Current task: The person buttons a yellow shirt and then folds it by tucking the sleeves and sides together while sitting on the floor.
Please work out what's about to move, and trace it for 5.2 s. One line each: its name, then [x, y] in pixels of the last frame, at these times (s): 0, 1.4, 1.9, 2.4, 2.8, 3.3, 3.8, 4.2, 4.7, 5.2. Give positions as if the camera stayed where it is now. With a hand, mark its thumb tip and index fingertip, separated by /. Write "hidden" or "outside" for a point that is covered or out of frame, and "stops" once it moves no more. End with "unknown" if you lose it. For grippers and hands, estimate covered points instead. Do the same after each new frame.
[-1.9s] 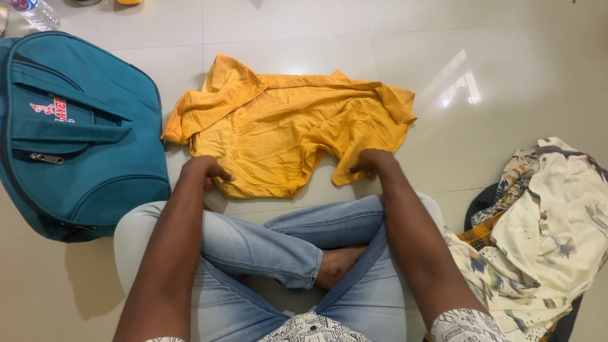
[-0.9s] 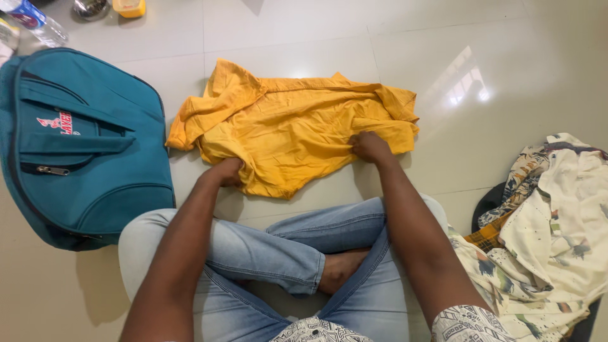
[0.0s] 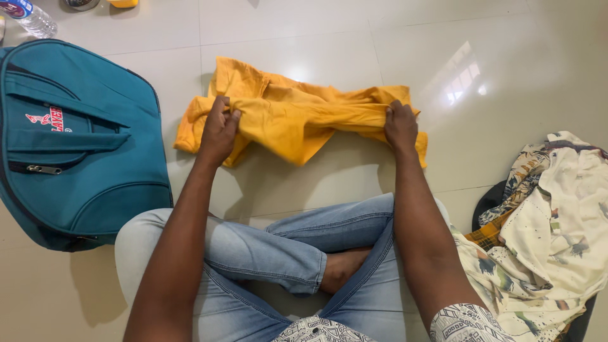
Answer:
yellow shirt: [299, 114] [298, 145] [310, 138] [309, 133] [308, 139] [307, 142] [314, 140] [323, 132] [314, 129] [311, 134]
left hand: [240, 113]/[237, 105] [253, 197]/[255, 154] [254, 151]/[245, 134] [245, 160]/[227, 134] [240, 146]/[225, 134] [232, 149]/[223, 138] [216, 103]/[211, 85] [253, 56]/[252, 30] [218, 157]/[213, 131] [297, 212]/[286, 191]
right hand: [387, 108]/[389, 109] [387, 122]/[389, 119] [388, 90]/[390, 83] [336, 115]/[339, 93] [324, 179]/[316, 165] [313, 177]/[317, 170] [308, 171]/[315, 166] [320, 164]/[324, 159] [406, 125]/[416, 127] [366, 162]/[378, 151]

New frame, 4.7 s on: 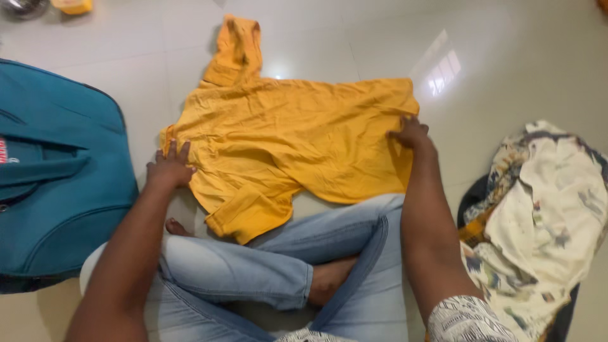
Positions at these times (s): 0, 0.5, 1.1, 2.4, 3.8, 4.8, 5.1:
yellow shirt: [295, 135] [291, 142] [293, 140] [302, 147] [299, 146] [295, 142] [292, 138]
left hand: [195, 170]/[188, 143] [280, 226]/[268, 204] [238, 201]/[239, 193] [219, 100]/[207, 89] [226, 102]/[211, 85] [227, 102]/[206, 85] [224, 96]/[204, 80]
right hand: [390, 126]/[400, 126] [350, 167]/[362, 155] [393, 159]/[393, 154] [330, 123]/[334, 99] [402, 74]/[411, 88] [397, 97]/[412, 80] [368, 131]/[372, 111]

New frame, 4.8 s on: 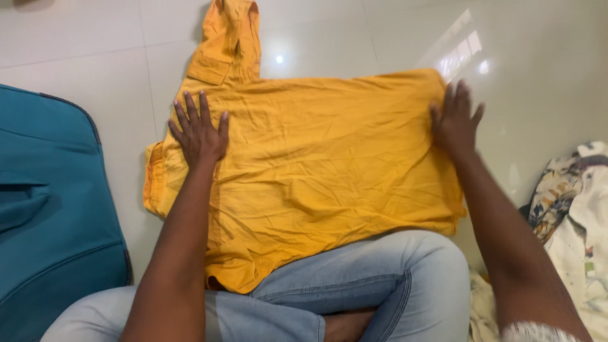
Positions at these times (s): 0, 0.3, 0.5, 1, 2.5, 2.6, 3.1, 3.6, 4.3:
left hand: [227, 113]/[200, 91] [222, 103]/[197, 83] [214, 98]/[184, 79] [214, 226]/[201, 188] [245, 234]/[241, 208] [275, 243]/[276, 217] [287, 216]/[286, 202] [283, 225]/[271, 176] [238, 188]/[196, 144]
right hand: [431, 106]/[451, 84] [396, 149]/[401, 124] [396, 148]/[403, 122] [366, 168]/[377, 139] [470, 198]/[488, 191] [453, 198]/[459, 188] [395, 173]/[398, 150] [421, 153]/[434, 127] [396, 109]/[414, 86]

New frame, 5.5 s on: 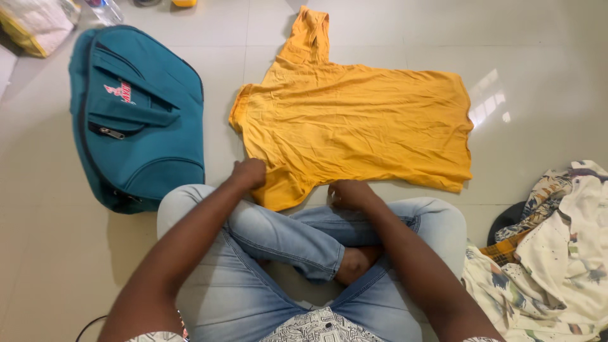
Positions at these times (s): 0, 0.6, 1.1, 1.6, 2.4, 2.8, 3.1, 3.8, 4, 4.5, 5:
yellow shirt: [350, 123] [349, 125] [355, 123] [357, 123] [354, 128] [355, 124] [357, 121] [363, 122] stops
left hand: [263, 184]/[260, 174] [286, 192]/[285, 180] [273, 148]/[268, 139] [291, 188]/[308, 184] [269, 173]/[262, 164] [264, 163]/[269, 158] [266, 167]/[275, 157] [276, 160]/[278, 155] [280, 161]/[286, 156] [277, 164]/[283, 159] [278, 168]/[283, 162]
right hand: [333, 200]/[330, 192] [320, 198]/[315, 185] [338, 163]/[337, 157] [342, 153]/[343, 149] [329, 170]/[332, 167] [340, 181]/[343, 176] [376, 181]/[374, 175] [466, 190]/[469, 181] [463, 187]/[466, 178] [472, 189]/[475, 184] [488, 185]/[491, 188]

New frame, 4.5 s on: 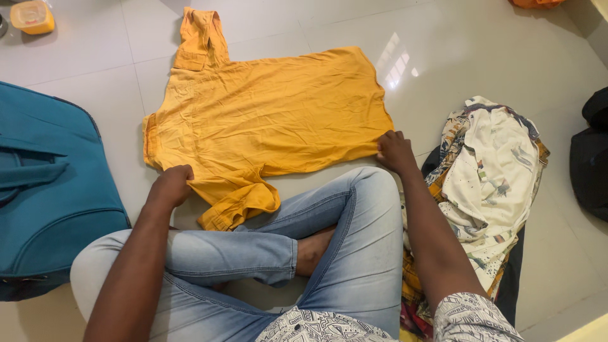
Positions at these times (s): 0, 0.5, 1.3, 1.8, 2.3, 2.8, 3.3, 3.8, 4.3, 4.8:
yellow shirt: [268, 118] [268, 114] [268, 126] [262, 124] [260, 111] [260, 114] [262, 121] [261, 122] [255, 117] [257, 112]
left hand: [184, 186]/[189, 178] [188, 189]/[192, 180] [175, 193]/[178, 188] [163, 186]/[164, 181] [168, 148]/[157, 148] [174, 163]/[160, 152] [167, 173]/[154, 165] [170, 158]/[156, 165] [180, 158]/[176, 144] [168, 169]/[173, 165]
right hand: [379, 153]/[380, 148] [391, 146]/[394, 147] [384, 168]/[384, 150] [383, 160]/[379, 147] [369, 114]/[374, 116] [378, 132]/[381, 133] [375, 135]/[375, 133] [352, 120]/[359, 116] [379, 121]/[371, 110] [377, 145]/[378, 144]

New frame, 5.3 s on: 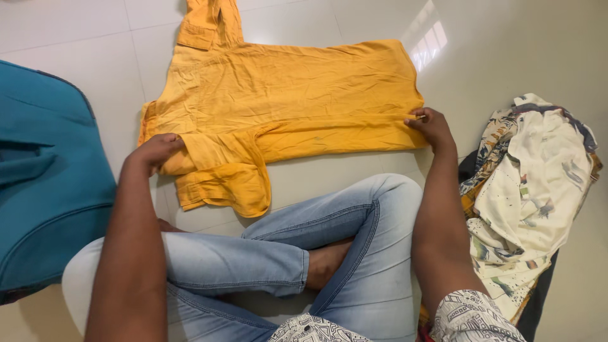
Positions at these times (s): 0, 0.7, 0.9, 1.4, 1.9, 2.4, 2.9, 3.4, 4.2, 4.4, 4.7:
yellow shirt: [283, 105] [284, 104] [279, 107] [272, 109] [283, 108] [278, 108] [277, 107] [280, 108] [281, 113] [279, 108] [286, 108]
left hand: [182, 143]/[185, 148] [185, 146]/[178, 148] [182, 154]/[170, 152] [184, 152]/[176, 136] [196, 149]/[192, 136] [195, 141]/[182, 147] [193, 140]/[184, 147] [196, 160]/[180, 140] [195, 141]/[188, 148] [191, 139]/[183, 146] [186, 144]/[181, 150]
right hand: [406, 120]/[412, 115] [412, 128]/[422, 122] [413, 136]/[424, 127] [221, 221]/[204, 185] [385, 69]/[387, 65] [413, 115]/[414, 108] [416, 116]/[425, 112] [421, 141]/[431, 139] [416, 116]/[417, 113] [421, 120]/[420, 113] [387, 125]/[388, 109]

